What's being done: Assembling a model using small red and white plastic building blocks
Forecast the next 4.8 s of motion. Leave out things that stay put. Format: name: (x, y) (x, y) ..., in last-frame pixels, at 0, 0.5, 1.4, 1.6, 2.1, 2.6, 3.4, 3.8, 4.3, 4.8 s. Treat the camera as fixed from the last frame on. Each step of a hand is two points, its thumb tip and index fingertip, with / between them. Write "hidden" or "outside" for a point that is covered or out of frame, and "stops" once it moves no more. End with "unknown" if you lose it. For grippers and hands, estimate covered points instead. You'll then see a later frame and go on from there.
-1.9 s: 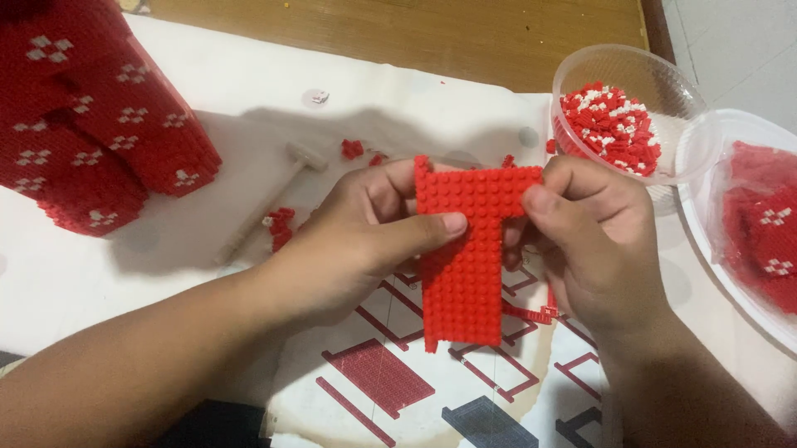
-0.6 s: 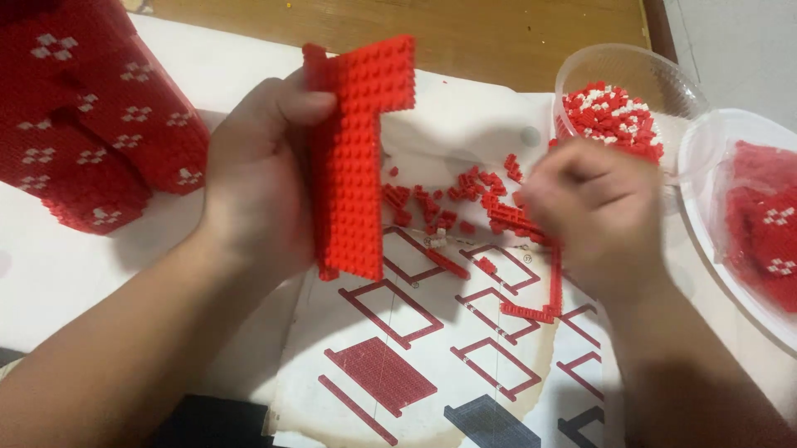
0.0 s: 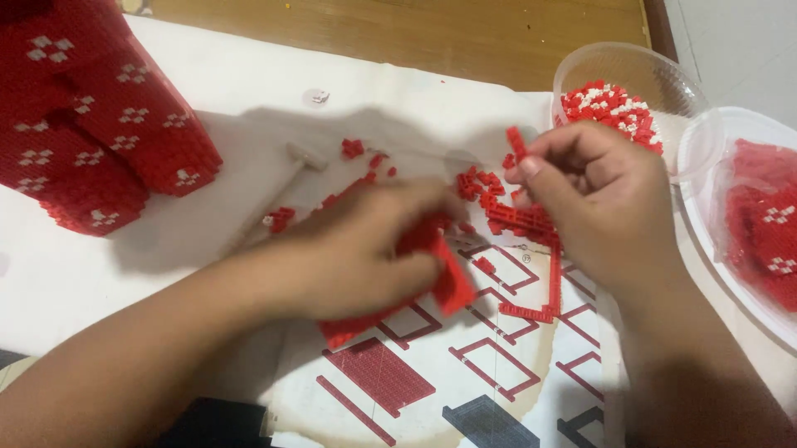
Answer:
red L-shaped studded block panel: (396, 284) (396, 299) (396, 299) (396, 299) (421, 286) (417, 220) (439, 215) (441, 215) (442, 213) (448, 216)
small thin red brick: (517, 144) (473, 189) (553, 133) (555, 129) (566, 123) (518, 147) (482, 202) stops
left hand: (432, 263)/(466, 227) (459, 212)/(446, 167) (466, 238)/(455, 233) (449, 226)/(452, 204) (417, 331)/(420, 242) (443, 195)/(461, 172) (436, 180)/(425, 163) (437, 186)/(408, 190) (435, 185)/(423, 151) (446, 192)/(443, 152)
right hand: (526, 165)/(525, 162) (496, 191)/(489, 173) (556, 132)/(564, 131) (563, 129)/(563, 130) (577, 126)/(577, 132) (530, 154)/(521, 149) (484, 211)/(491, 201) (491, 198)/(490, 194) (494, 200)/(488, 190) (493, 202)/(495, 190)

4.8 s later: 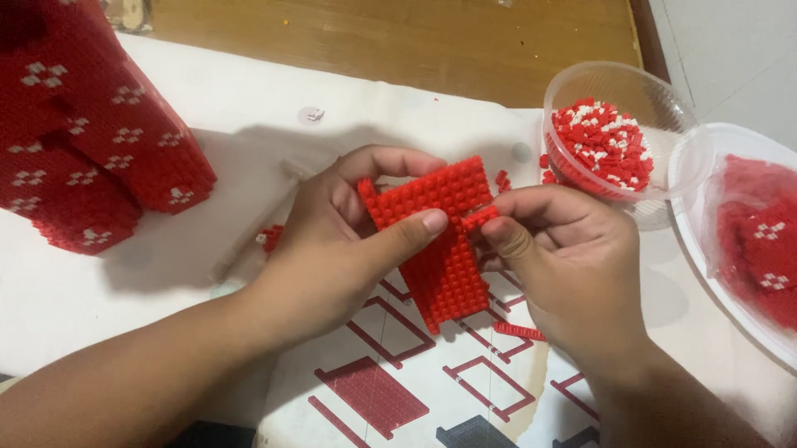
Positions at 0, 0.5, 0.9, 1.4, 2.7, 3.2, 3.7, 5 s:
left hand: (441, 213)/(438, 173) (440, 214)/(440, 168) (440, 215)/(442, 170) (438, 215)/(443, 173) (449, 236)/(428, 174) (446, 238)/(433, 178) (420, 205)/(436, 159) (424, 222)/(434, 175)
right hand: (488, 222)/(490, 209) (485, 218)/(489, 211) (489, 216)/(489, 212) (488, 217)/(492, 211) (479, 241)/(485, 224) (479, 236)/(487, 223) (480, 224)/(488, 218) (490, 231)/(500, 221)

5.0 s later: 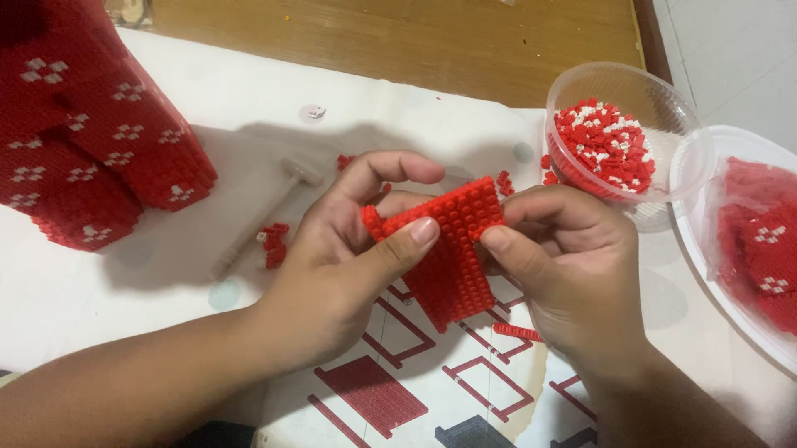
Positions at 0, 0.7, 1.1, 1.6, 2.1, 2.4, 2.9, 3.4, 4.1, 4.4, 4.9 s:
red L-shaped studded block panel: (446, 253) (449, 257) (449, 259) (451, 272) (447, 276) (455, 292) (454, 286) (461, 297) (455, 309) (456, 311) (461, 312)
left hand: (426, 225)/(436, 178) (434, 210)/(443, 181) (434, 217)/(440, 187) (433, 224)/(429, 196) (428, 221)/(385, 214) (429, 219)/(395, 214) (431, 215)/(401, 215) (442, 247)/(451, 203) (437, 242)/(431, 208) (438, 244)/(425, 216) (439, 245)/(421, 221)
right hand: (492, 234)/(501, 224) (488, 228)/(492, 226) (487, 230)/(497, 224) (486, 240)/(507, 244) (483, 242)/(510, 248) (491, 245)/(509, 250) (513, 265)/(506, 242) (501, 269)/(503, 258) (484, 277)/(504, 272) (484, 275)/(512, 278) (490, 273)/(518, 274)

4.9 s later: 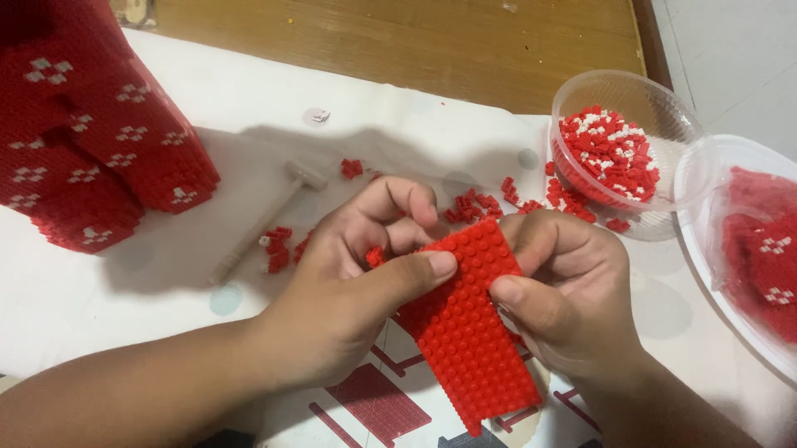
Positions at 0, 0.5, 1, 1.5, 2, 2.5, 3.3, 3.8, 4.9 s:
red L-shaped studded block panel: (468, 324) (463, 311) (462, 317) (458, 323) (563, 181) (455, 197) (399, 168) (428, 212) (446, 247)
small thin red brick: hidden hidden hidden hidden hidden hidden hidden (520, 204) (510, 234)
left hand: (447, 254)/(428, 230) (442, 236)/(440, 199) (440, 226)/(440, 204) (449, 238)/(454, 211) (374, 122)/(393, 157) (430, 198)/(445, 198) (392, 165)/(405, 136) (435, 218)/(436, 172) (451, 258)/(468, 228)
right hand: (499, 284)/(527, 285) (545, 255)/(513, 258) (527, 273)/(517, 269) (493, 266)/(523, 305) (654, 156)/(620, 207) (529, 227)/(498, 226) (471, 233)/(467, 222) (518, 239)/(517, 195) (514, 247)/(528, 217)

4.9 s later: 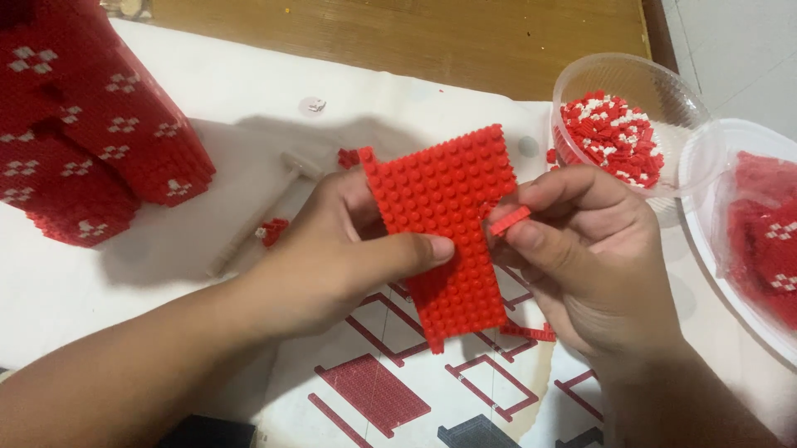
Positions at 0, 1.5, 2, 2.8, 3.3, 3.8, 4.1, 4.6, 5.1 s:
small thin red brick: (509, 220) (491, 216) stops
left hand: (448, 245)/(466, 214) (460, 244)/(478, 218) (458, 244)/(477, 215) (458, 241)/(479, 207) (462, 241)/(482, 217) (462, 241)/(481, 218) (458, 243)/(480, 217) (460, 245)/(484, 213) (463, 246)/(482, 209)
right hand: (513, 233)/(528, 203) (495, 225)/(505, 205) (493, 220)/(500, 211) stops

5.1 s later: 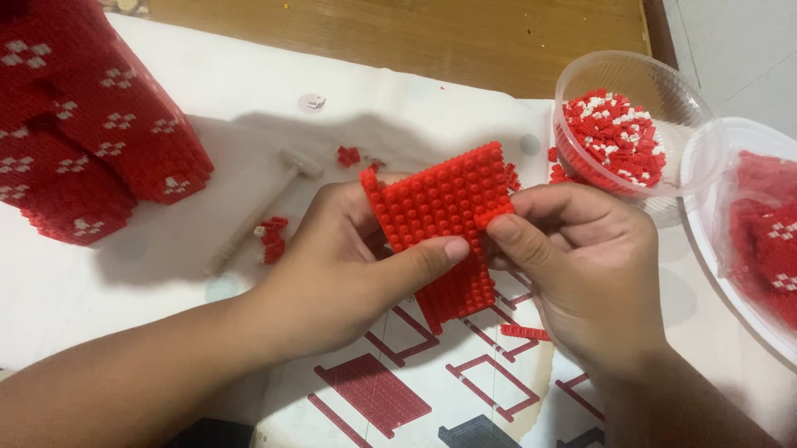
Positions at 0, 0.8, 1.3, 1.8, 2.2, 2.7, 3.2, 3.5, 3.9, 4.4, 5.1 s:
red L-shaped studded block panel: (445, 231) (446, 232) (449, 235) (445, 237) (447, 243) (444, 244) (453, 269) (443, 269) (441, 285) (444, 277) (424, 311)
left hand: (466, 245)/(486, 208) (465, 250)/(484, 211) (467, 253)/(483, 220) (467, 260)/(478, 224) (470, 266)/(482, 234) (457, 238)/(476, 224) (473, 264)/(492, 244) (458, 257)/(465, 249) (453, 272)/(467, 256) (450, 225)/(488, 237) (446, 267)/(462, 244)
right hand: (494, 223)/(502, 214) (495, 221)/(504, 221) (499, 228)/(512, 222) (500, 235)/(517, 226) (496, 236)/(517, 232) (521, 236)/(503, 214) (511, 228)/(523, 248) (507, 237)/(521, 252) (563, 262)/(502, 281) (507, 236)/(508, 276) (630, 171)/(586, 221)

